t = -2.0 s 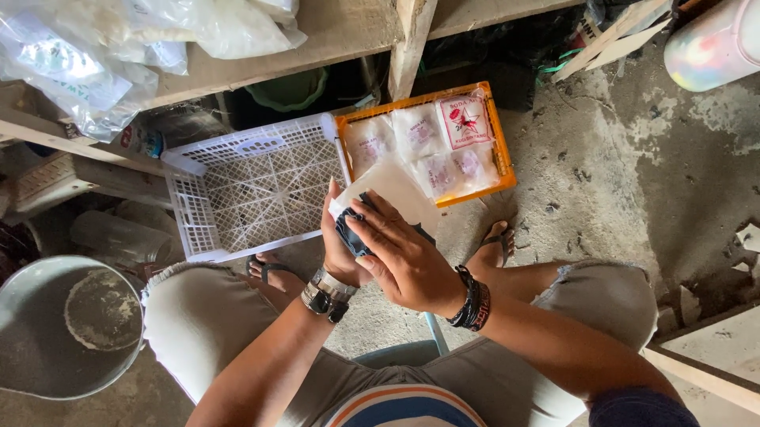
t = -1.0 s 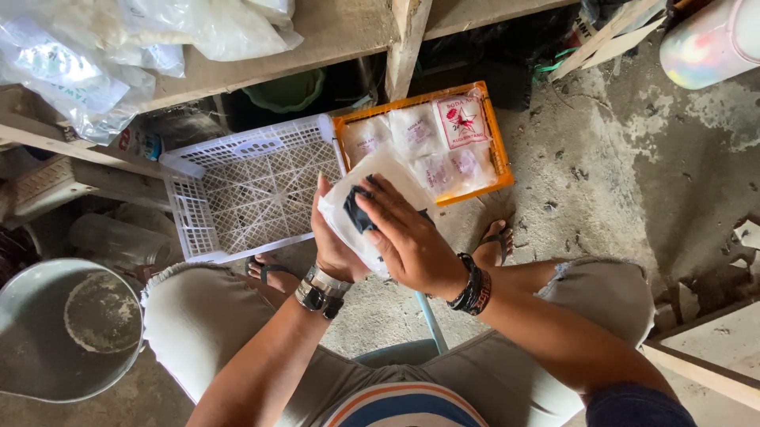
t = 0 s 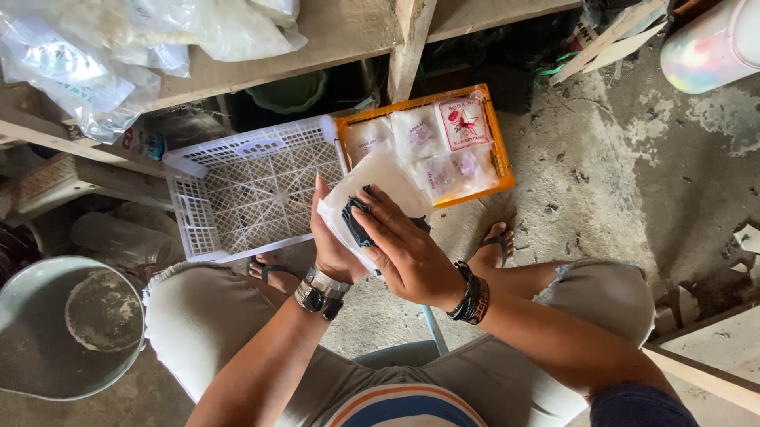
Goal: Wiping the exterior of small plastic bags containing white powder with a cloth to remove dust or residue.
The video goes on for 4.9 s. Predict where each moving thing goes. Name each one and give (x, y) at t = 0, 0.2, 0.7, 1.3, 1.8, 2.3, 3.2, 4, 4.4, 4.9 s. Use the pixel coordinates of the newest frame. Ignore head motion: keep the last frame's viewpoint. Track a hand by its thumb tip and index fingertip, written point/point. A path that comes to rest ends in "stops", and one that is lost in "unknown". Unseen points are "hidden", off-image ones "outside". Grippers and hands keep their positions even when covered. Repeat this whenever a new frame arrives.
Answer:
plastic bag of white powder: (373, 206) (379, 208) (388, 219) (385, 225) (378, 221) stops
dark wiping cloth: (366, 219) (366, 222) (377, 218) (379, 203) (384, 191) (384, 196) stops
left hand: (326, 186)/(373, 180) (332, 189)/(378, 186) (350, 191)/(383, 189) (347, 186)/(389, 183) (338, 185)/(390, 175) (336, 183)/(388, 172) stops
right hand: (366, 250)/(348, 211) (365, 253)/(347, 216) (367, 244)/(350, 206) (377, 227)/(361, 188) (383, 215)/(374, 173) (377, 223)/(375, 180) stops

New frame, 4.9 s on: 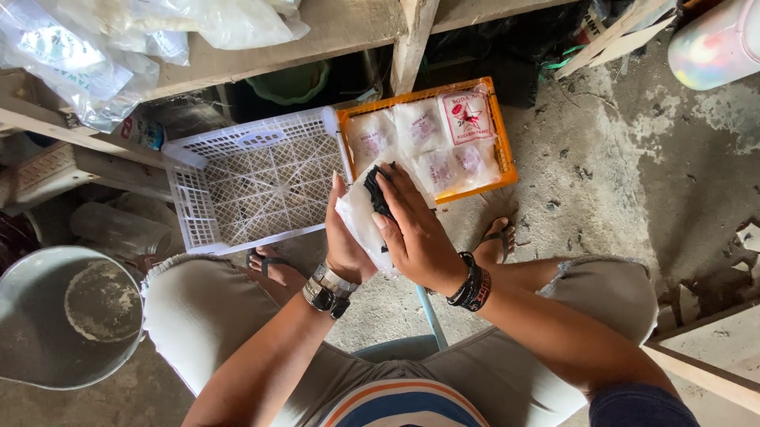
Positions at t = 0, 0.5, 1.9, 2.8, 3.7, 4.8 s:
plastic bag of white powder: (379, 211) (379, 211) (379, 213) (382, 207) (382, 227) (385, 230)
dark wiping cloth: (382, 192) (383, 193) (382, 196) (379, 205) (385, 189) (422, 193)
left hand: (340, 176)/(386, 167) (338, 174)/(386, 165) (341, 174)/(388, 168) (337, 178)/(384, 172) (333, 183)/(392, 172) (326, 184)/(385, 191)
right hand: (375, 217)/(373, 174) (375, 218)/(373, 173) (374, 220)/(374, 176) (372, 232)/(367, 188) (381, 216)/(367, 177) (427, 214)/(411, 180)

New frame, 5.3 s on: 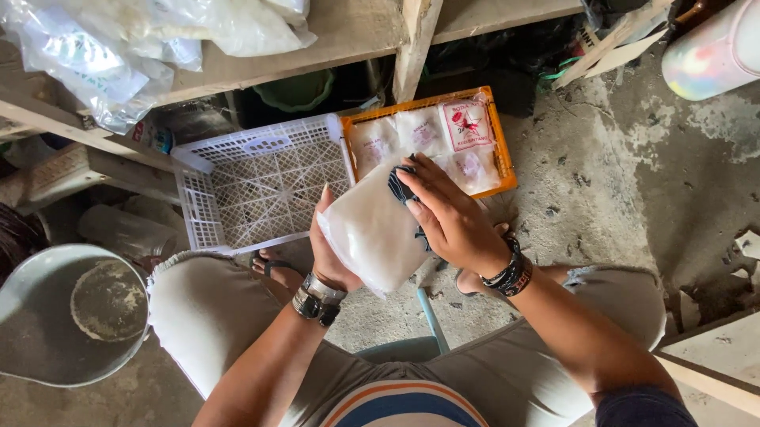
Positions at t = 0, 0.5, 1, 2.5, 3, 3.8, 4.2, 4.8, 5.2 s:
plastic bag of white powder: (376, 227) (381, 226) (365, 215) (361, 213) (361, 213) (365, 207) (364, 207) (366, 213) (363, 213)
dark wiping cloth: (405, 186) (409, 180) (412, 195) (397, 202) (386, 215) (375, 237) (378, 223) (397, 183) (381, 199)
left hand: (327, 180)/(383, 181) (332, 170)/(385, 181) (310, 169)/(357, 181) (308, 174)/(365, 165) (303, 182)/(376, 175) (303, 182)/(380, 187) (303, 182)/(384, 183) (304, 183)/(370, 175) (298, 188)/(372, 175)
right hand: (412, 204)/(396, 173) (416, 197)/(399, 167) (420, 213)/(402, 183) (403, 225)/(385, 195) (389, 238)/(371, 214) (376, 267)/(350, 245) (376, 273)/(351, 237) (391, 207)/(392, 170) (390, 219)/(373, 194)

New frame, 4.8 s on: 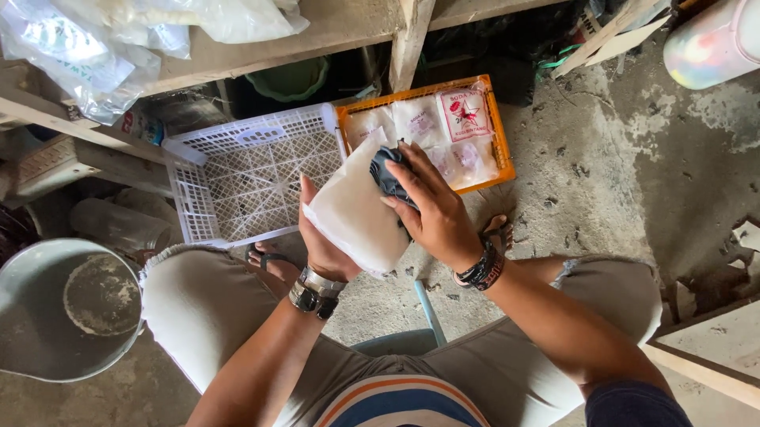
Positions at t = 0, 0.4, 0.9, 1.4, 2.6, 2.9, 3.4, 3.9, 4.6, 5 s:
plastic bag of white powder: (360, 206) (357, 207) (359, 200) (360, 197) (360, 205) (364, 211) (368, 207) (373, 203) (374, 199) (372, 207)
dark wiping cloth: (392, 176) (376, 192) (368, 213) (360, 228) (380, 181) (383, 172) (380, 195) (367, 217) (363, 219) (364, 206)
left hand: (296, 176)/(363, 167) (289, 181)/(366, 168) (288, 174)/(368, 174) (299, 181)/(358, 194) (303, 179)/(369, 169) (307, 170)/(375, 172) (310, 183)/(372, 177) (316, 188)/(371, 186) (319, 179)/(373, 197) (315, 194)/(370, 182)
right hand: (386, 200)/(386, 162) (385, 213)/(368, 187) (370, 243)/(348, 219) (355, 265)/(332, 252) (382, 207)/(367, 179) (387, 196)/(376, 166) (375, 221)/(357, 191) (361, 250)/(338, 226) (355, 253)/(332, 235) (372, 228)/(347, 205)

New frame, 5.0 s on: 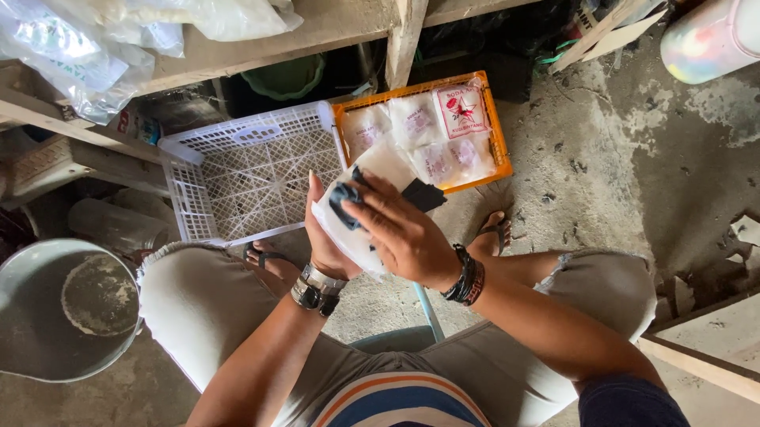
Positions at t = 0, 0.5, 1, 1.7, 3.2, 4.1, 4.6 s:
dark wiping cloth: (360, 203) (374, 177) (371, 178) (363, 203) (359, 238) (339, 220) (352, 237)
left hand: (311, 192)/(366, 179) (315, 183)/(375, 173) (318, 183)/(378, 175) (326, 184)/(369, 187) (300, 175)/(364, 177) (320, 179)/(359, 193) (309, 180)/(358, 191)
right hand: (368, 225)/(342, 202) (381, 200)/(360, 172) (375, 204)/(357, 178) (361, 230)/(337, 206) (356, 276)/(334, 263) (345, 243)/(317, 228) (359, 264)/(334, 254)

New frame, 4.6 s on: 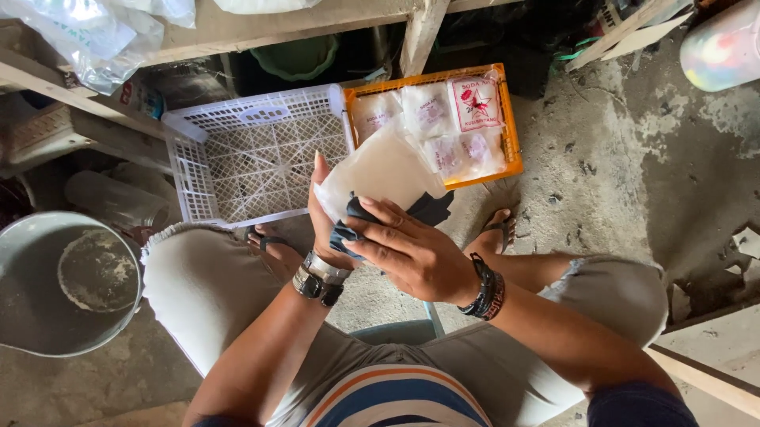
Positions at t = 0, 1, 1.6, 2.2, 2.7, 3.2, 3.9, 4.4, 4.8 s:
plastic bag of white powder: (378, 185) (379, 189) (380, 190) (371, 189) (375, 197) (377, 195) (365, 184) (355, 177) (355, 179)
dark wiping cloth: (366, 228) (359, 223) (362, 222) (366, 221) (375, 196) (368, 200) (374, 218) (379, 226) (373, 224)
left hand: (321, 165)/(373, 180) (323, 174)/(382, 180) (322, 163)/(386, 178) (316, 158)/(379, 166) (325, 158)/(389, 161) (326, 169)/(384, 169) (311, 160)/(377, 163) (295, 150)/(364, 151) (286, 147)/(359, 148)
right hand: (371, 255)/(347, 244) (369, 244)/(344, 232) (372, 245)/(348, 234) (375, 241)/(352, 230) (390, 218)/(365, 195) (381, 221)/(355, 200) (381, 247)/(360, 239) (392, 261)/(371, 249) (385, 258)/(368, 245)

